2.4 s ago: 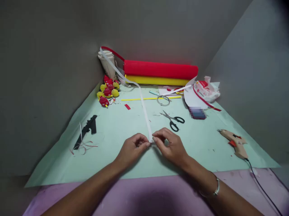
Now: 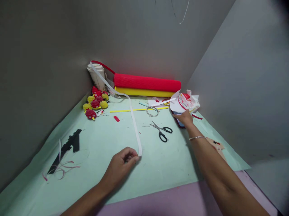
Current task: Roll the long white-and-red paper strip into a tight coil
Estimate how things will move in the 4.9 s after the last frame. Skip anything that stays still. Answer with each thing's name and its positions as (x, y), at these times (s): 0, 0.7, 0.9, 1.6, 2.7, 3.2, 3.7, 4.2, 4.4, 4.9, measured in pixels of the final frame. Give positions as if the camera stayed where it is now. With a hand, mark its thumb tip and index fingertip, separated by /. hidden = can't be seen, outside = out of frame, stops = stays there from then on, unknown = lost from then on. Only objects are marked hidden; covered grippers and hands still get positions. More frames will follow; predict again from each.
long white-and-red paper strip: (131, 104) (131, 110) stops
left hand: (139, 157)/(137, 160) (140, 158)/(138, 160) (140, 159)/(139, 159) (141, 160)/(139, 160) (141, 159)/(138, 160) (141, 157)/(140, 162) (146, 152)/(145, 159) (144, 154)/(142, 160) stops
right hand: (173, 115)/(187, 110) (145, 160)/(140, 158) (144, 161)/(141, 159) (145, 161)/(143, 161) (144, 163)/(143, 162) (145, 155)/(146, 158) (146, 154)/(147, 156) (145, 156)/(145, 158) stops

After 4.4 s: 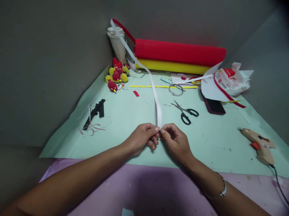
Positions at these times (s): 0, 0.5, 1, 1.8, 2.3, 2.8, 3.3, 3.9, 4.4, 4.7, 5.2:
left hand: (162, 128)/(158, 133) (161, 128)/(158, 133) (161, 129)/(158, 134) (161, 133)/(159, 136) (159, 136)/(156, 140) (158, 137)/(155, 139) (160, 134)/(157, 137) (161, 132)/(158, 137) stops
right hand: (162, 131)/(162, 132) (161, 131)/(161, 133) (161, 131)/(162, 131) (162, 131)/(163, 131) (163, 137)/(159, 137) (163, 138)/(160, 137) (164, 136)/(162, 137) (164, 135)/(163, 137) (164, 135)/(163, 136) (164, 135)/(163, 137) (163, 137)/(162, 137)

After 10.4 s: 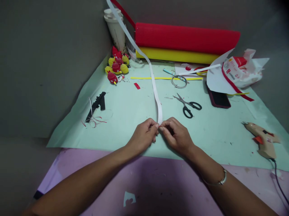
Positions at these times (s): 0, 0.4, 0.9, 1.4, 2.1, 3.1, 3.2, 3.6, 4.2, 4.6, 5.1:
long white-and-red paper strip: (152, 71) (152, 71) (151, 71) (152, 70) (135, 74) (133, 70) stops
left hand: (159, 125)/(157, 131) (158, 124)/(156, 131) (158, 125)/(157, 131) (163, 124)/(160, 130) (163, 123)/(160, 132) (163, 125)/(161, 132) (163, 125)/(160, 133) (160, 129)/(157, 137) (161, 128)/(157, 135) stops

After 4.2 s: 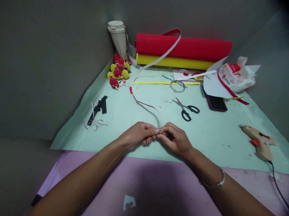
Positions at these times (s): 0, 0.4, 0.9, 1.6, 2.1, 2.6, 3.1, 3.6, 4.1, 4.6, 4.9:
left hand: (161, 130)/(157, 138) (163, 130)/(160, 136) (163, 131)/(158, 137) (163, 132)/(158, 138) (163, 130)/(160, 136) (163, 133)/(157, 139) (161, 134)/(158, 140) (161, 135)/(158, 139) (160, 138)/(158, 141) (163, 130)/(159, 135) (162, 131)/(159, 135)

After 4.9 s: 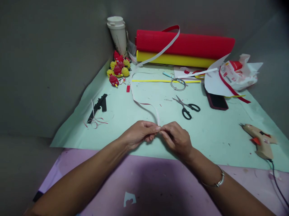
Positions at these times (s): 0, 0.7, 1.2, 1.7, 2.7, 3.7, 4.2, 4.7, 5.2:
left hand: (162, 129)/(159, 133) (161, 133)/(158, 138) (163, 128)/(159, 133) (160, 137)/(156, 140) (163, 129)/(160, 133) stops
right hand: (162, 131)/(161, 132) (160, 135)/(158, 135) (162, 131)/(161, 132) (159, 138)/(158, 138) (162, 132)/(160, 131) (161, 134)/(160, 134) stops

